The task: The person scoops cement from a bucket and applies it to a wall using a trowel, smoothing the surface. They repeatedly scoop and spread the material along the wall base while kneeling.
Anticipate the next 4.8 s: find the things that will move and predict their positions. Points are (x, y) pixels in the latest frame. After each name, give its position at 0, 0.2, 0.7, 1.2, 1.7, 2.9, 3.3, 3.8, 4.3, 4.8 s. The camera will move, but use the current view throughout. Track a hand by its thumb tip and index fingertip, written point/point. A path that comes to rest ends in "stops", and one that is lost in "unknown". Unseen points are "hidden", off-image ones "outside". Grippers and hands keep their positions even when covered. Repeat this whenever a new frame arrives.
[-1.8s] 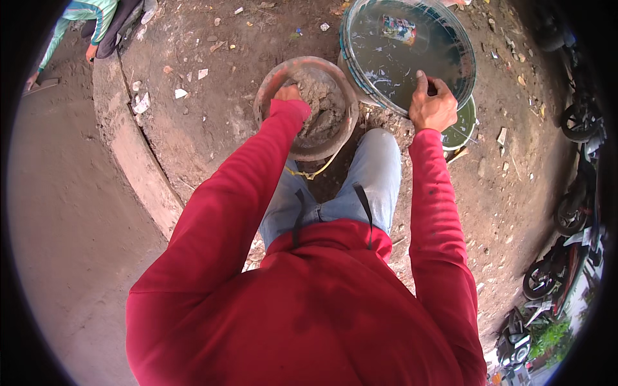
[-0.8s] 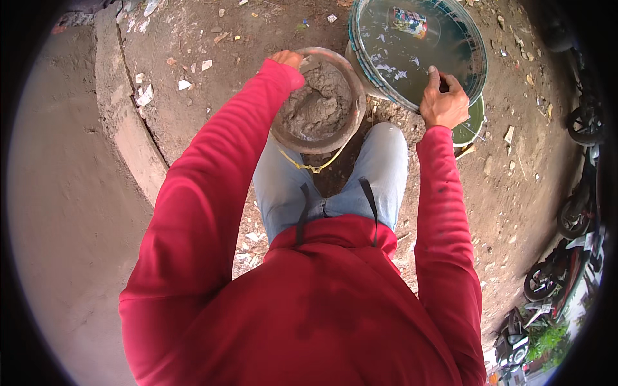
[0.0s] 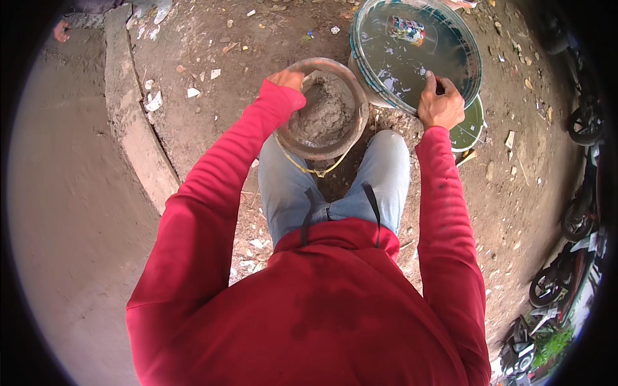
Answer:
flat rectangular trowel plate: (308, 83) (314, 84) (315, 96) (323, 104) (295, 98) (321, 98) (319, 84) (300, 104) (318, 93) (324, 90)
left hand: (296, 94)/(297, 85) (300, 93)/(301, 90) (302, 121)/(309, 111) (319, 129)/(320, 122) (295, 106)/(292, 108) (324, 116)/(319, 114) (323, 109)/(319, 106) (303, 118)/(295, 113) (322, 109)/(320, 107) (320, 107)/(321, 102)

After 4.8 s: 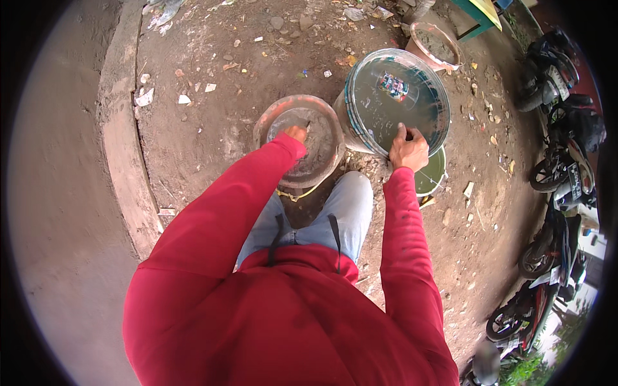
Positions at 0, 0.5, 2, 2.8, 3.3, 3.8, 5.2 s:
reddish mortar bucket with yellow handle: (299, 141) (299, 141) (299, 141) (299, 141) (299, 141) (295, 141) (196, 64)
flat rectangular trowel plate: (306, 127) (292, 116) (296, 120) (284, 111) (311, 70) (317, 82) (317, 82)
left hand: (299, 142)/(300, 138) (286, 129)/(284, 122) (296, 128)/(290, 120) (262, 107)/(262, 109) (310, 96)/(310, 106) (306, 203)/(296, 191) (194, 45)/(184, 55)

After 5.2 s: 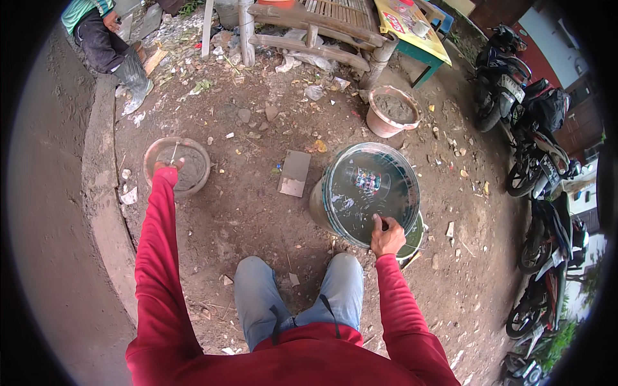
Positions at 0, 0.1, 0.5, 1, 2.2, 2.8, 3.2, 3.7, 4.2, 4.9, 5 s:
left hand: (174, 148)/(166, 157) (174, 153)/(167, 162) (254, 253)/(248, 245) (230, 293)/(224, 290) (275, 300)/(253, 288) (276, 312)/(246, 298) (274, 329)/(248, 312) (279, 319)/(256, 299) unknown
right hand: (378, 216)/(383, 220) (378, 218)/(383, 224) (378, 216)/(382, 218) (380, 211)/(384, 212) (375, 212)/(382, 207) (373, 213)/(381, 206) (365, 210)/(372, 202) (373, 214)/(381, 207) stops

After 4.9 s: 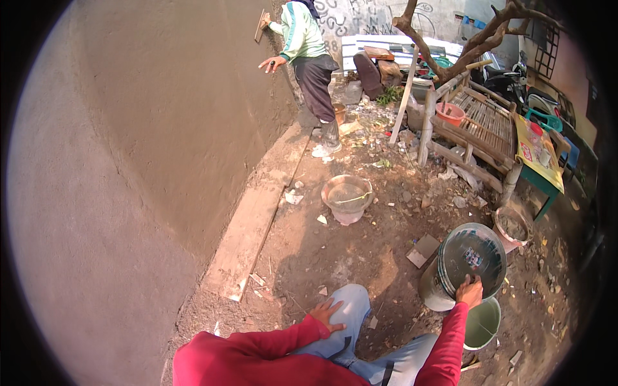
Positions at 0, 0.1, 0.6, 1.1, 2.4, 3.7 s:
left hand: (344, 326)/(341, 301) (344, 327)/(341, 301) (369, 288)/(367, 265) (352, 276)/(360, 295) (351, 271)/(353, 283) (430, 329)/(423, 335)

